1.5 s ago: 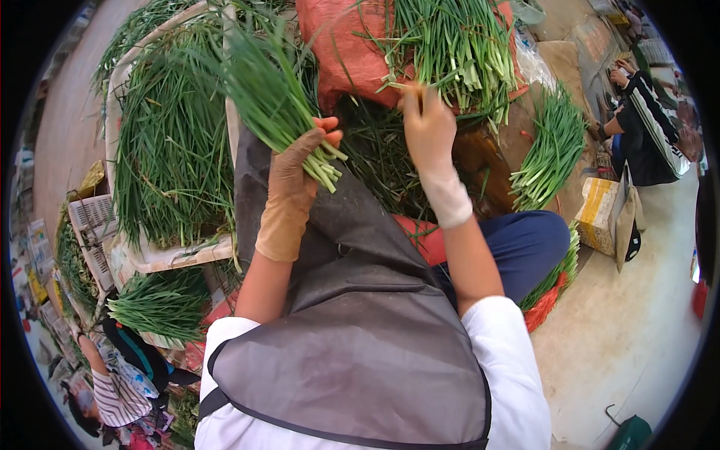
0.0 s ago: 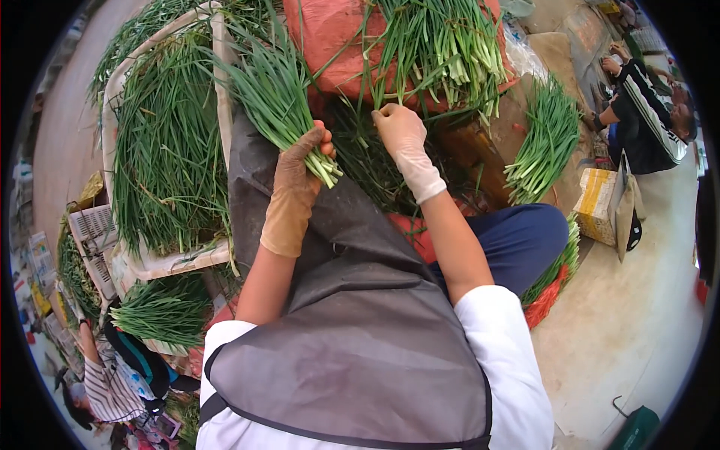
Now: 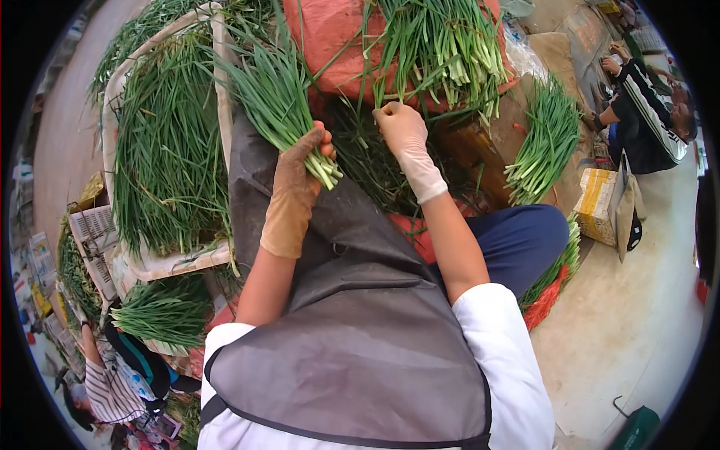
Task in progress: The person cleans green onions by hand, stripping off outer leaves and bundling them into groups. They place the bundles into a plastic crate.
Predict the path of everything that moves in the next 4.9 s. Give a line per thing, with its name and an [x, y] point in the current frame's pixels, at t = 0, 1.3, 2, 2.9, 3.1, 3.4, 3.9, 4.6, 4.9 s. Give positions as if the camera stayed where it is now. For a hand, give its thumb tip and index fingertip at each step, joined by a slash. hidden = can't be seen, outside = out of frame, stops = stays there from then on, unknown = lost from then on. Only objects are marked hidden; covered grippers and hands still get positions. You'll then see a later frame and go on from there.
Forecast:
bunch of green onions: [281, 103] [303, 127] [258, 109] [312, 116] [268, 104] [280, 111] [285, 125] [269, 115] [310, 129]
single green onion: [414, 90] [340, 122] hidden hidden hidden hidden hidden hidden hidden
single green onion: hidden [393, 75] [360, 77] [348, 112] hidden hidden hidden hidden hidden
single green onion: hidden hidden hidden hidden hidden [405, 39] [363, 75] [312, 114] [351, 131]
left hand: [318, 133]/[319, 128] [331, 162]/[336, 159] [293, 130]/[300, 122] [355, 143]/[354, 136] [301, 120]/[299, 115] [312, 127]/[321, 121] [318, 140]/[324, 137] [308, 129]/[311, 125] [340, 151]/[341, 145]
right hand: [373, 108]/[381, 117] [346, 150]/[345, 162] [366, 128]/[358, 145] [355, 158]/[361, 149] [368, 194]/[368, 191] [409, 68]/[410, 71] [378, 114]/[378, 114] [390, 174]/[397, 174] [347, 139]/[347, 147]

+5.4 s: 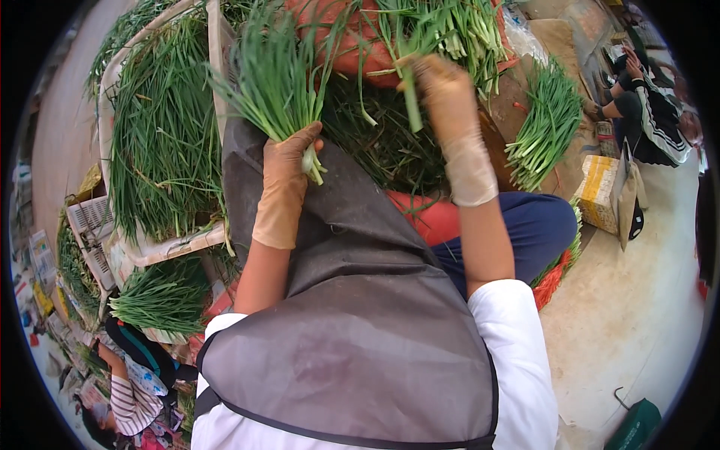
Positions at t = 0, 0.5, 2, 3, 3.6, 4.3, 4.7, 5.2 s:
bunch of green onions: [283, 99] [260, 94] [254, 89] [224, 89] [293, 101] [307, 103] [242, 101] [306, 113]
single green onion: [405, 73] [397, 33] hidden hidden hidden hidden hidden hidden
left hand: [316, 126]/[312, 121] [266, 115]/[283, 101] [286, 112]/[296, 103] [247, 96]/[251, 90] [318, 127]/[328, 123] [349, 133]/[347, 124] [281, 109]/[283, 103] [340, 139]/[341, 129]
right hand: [416, 57]/[400, 62] [406, 56]/[416, 57] [399, 35]/[403, 40] [401, 166]/[413, 162] [350, 144]/[336, 126] [359, 140]/[358, 131] [411, 143]/[416, 136] [337, 147]/[346, 119]

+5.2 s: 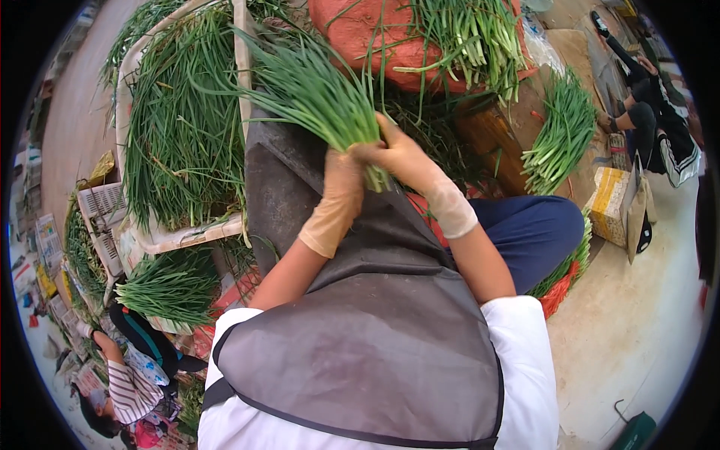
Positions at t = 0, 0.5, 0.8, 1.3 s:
bunch of green onions: [328, 110] [339, 94] [449, 140] hidden
left hand: [361, 137]/[362, 128] [364, 102]/[382, 91] [284, 47]/[298, 42] [499, 93]/[506, 72]
right hand: [359, 145]/[367, 118] [389, 165]/[401, 102] [523, 189]/[515, 136] unknown

